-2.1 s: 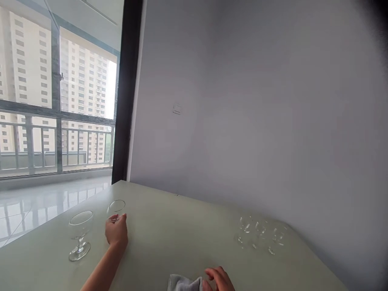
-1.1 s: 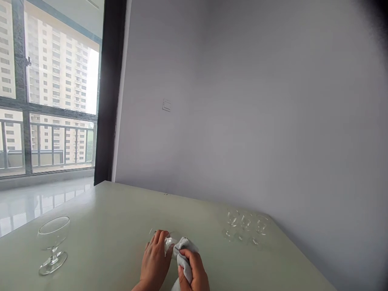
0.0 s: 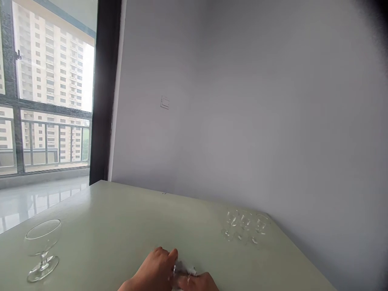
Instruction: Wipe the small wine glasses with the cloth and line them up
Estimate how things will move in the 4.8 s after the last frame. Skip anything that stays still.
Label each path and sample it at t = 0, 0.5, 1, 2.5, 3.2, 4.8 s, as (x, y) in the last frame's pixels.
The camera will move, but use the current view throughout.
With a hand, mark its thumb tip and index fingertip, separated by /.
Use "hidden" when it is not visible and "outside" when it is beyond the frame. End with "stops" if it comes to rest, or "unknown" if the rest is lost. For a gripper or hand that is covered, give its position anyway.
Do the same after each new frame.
small clear wine glass: (175, 270) (170, 260) (167, 252) (180, 237) (187, 242) (152, 231)
light grey cloth: hidden hidden (191, 268) (206, 261) hidden hidden
left hand: (162, 274)/(173, 267) (164, 272)/(180, 258) (166, 256)/(182, 244) (179, 248)/(181, 236) (182, 254)/(188, 272) (161, 224)/(160, 227)

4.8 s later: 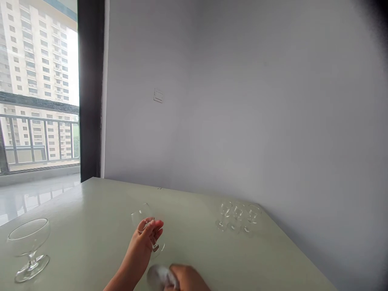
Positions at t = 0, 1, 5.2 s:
small clear wine glass: (146, 226) (148, 233) (266, 222)
small clear wine glass: (30, 248) (30, 248) (111, 225)
light grey cloth: hidden (161, 274) (185, 265)
left hand: (155, 219)/(155, 221) (156, 230)/(157, 226) (110, 235)/(109, 232)

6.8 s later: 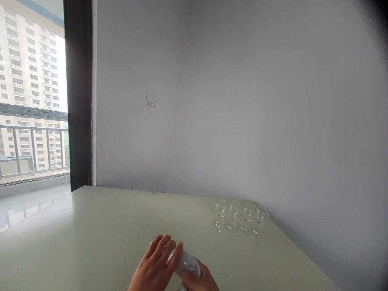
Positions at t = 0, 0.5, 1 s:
left hand: (167, 259)/(181, 250) (166, 263)/(182, 246) (167, 272)/(178, 250)

